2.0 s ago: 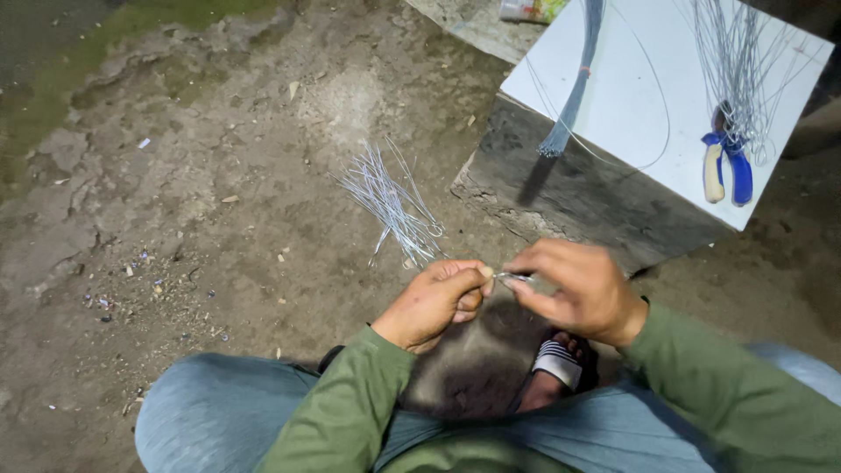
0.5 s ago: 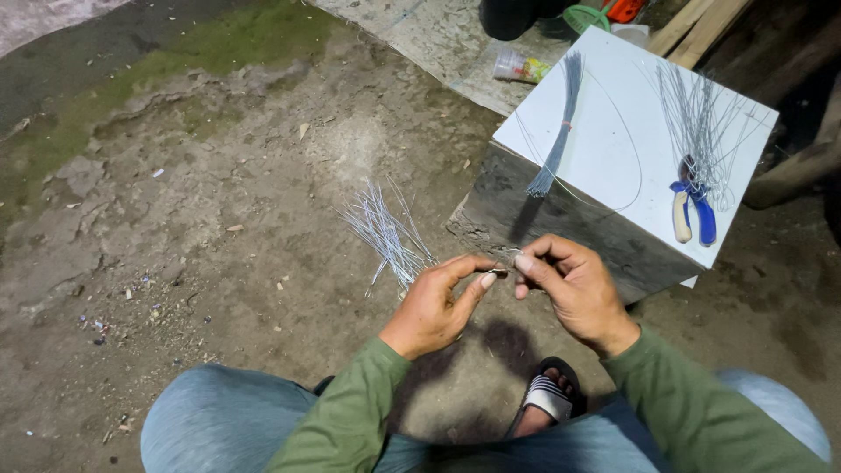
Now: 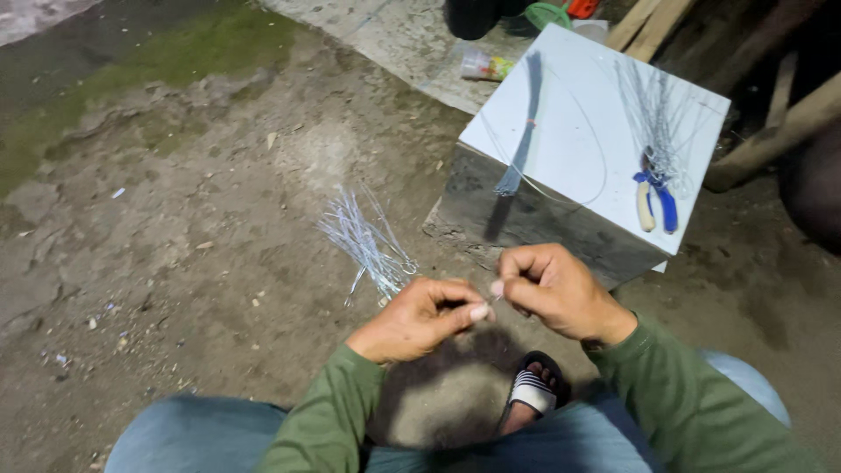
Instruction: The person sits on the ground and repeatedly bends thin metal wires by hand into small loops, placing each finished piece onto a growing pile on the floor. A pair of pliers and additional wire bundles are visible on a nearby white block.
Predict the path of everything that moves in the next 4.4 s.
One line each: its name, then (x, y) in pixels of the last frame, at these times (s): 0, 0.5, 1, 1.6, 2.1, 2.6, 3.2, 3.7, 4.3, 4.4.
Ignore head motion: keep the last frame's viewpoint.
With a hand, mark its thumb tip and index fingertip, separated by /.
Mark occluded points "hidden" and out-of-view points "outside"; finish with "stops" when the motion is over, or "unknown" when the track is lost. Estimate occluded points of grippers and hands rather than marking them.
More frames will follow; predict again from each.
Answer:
thin metal wire: (491, 301) (535, 310) (829, 128) (735, 123) (677, 141) hidden hidden hidden hidden hidden
thin metal wire: (598, 197) (598, 197) (598, 197) (598, 197) (598, 197) (564, 207) (561, 224) (454, 285) (461, 229) (450, 240)
left hand: (484, 313)/(490, 322) (516, 327)/(517, 335) (396, 269)/(398, 266) (427, 282)/(424, 278) (428, 292)/(426, 281) (434, 296)/(429, 286) (371, 244)/(400, 222) (279, 247)/(282, 227) (310, 245)/(322, 229) (309, 241)/(327, 230)
right hand: (494, 288)/(524, 300) (550, 292)/(592, 290) outside (765, 118)/(764, 126) (684, 146)/(707, 143) (563, 211)/(563, 202) (498, 275)/(492, 256) (444, 302)/(436, 277) (479, 260)/(471, 230) (472, 271)/(462, 242)

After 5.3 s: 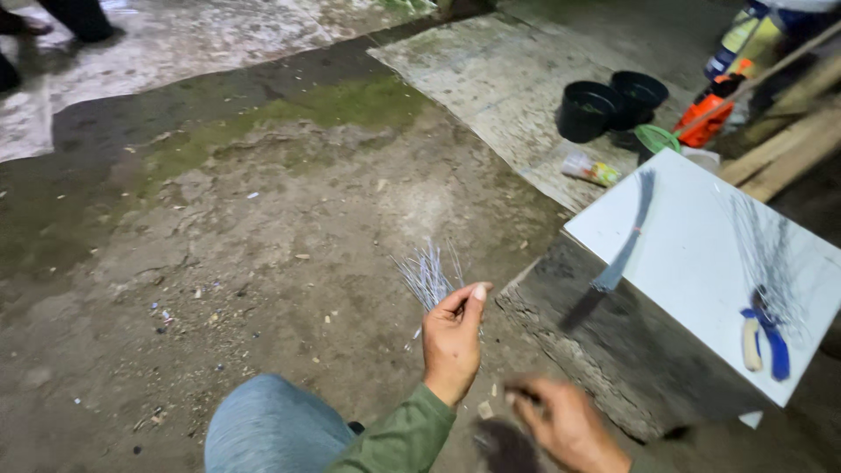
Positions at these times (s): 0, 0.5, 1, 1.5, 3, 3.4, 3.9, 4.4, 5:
thin metal wire: (552, 322) (552, 326) (548, 334) (550, 337) (483, 391) (486, 388) (475, 370) (487, 357) (445, 335)
left hand: (483, 291)/(492, 286) (543, 334)/(545, 322) (544, 342)/(548, 328) (544, 347)/(550, 336) (444, 285)/(454, 286) (421, 269)/(431, 268) (405, 257)/(417, 256) (396, 249)/(409, 244) (544, 371)/(539, 356)
right hand: (514, 403)/(508, 387) (569, 343)/(572, 317) (559, 348)/(559, 330) (561, 352)/(561, 332) (499, 405)/(495, 418) (515, 409)/(511, 424) (521, 409)/(522, 427) (526, 396)/(529, 409) (554, 367)/(560, 368)

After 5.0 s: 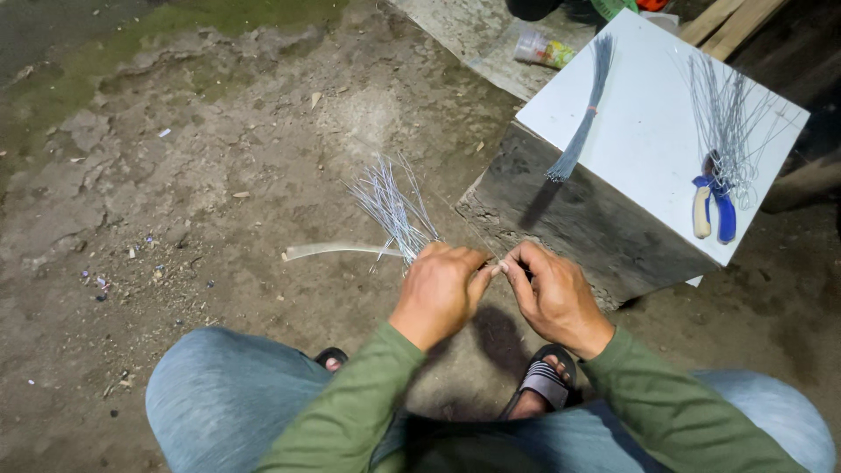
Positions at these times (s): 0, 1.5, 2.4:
thin metal wire: (392, 252) (404, 282) (469, 205)
left hand: (494, 272)/(488, 258) (501, 259)/(500, 261) (504, 271)/(499, 292)
right hand: (504, 266)/(511, 266) (516, 267)/(510, 275) (525, 288)/(521, 274)

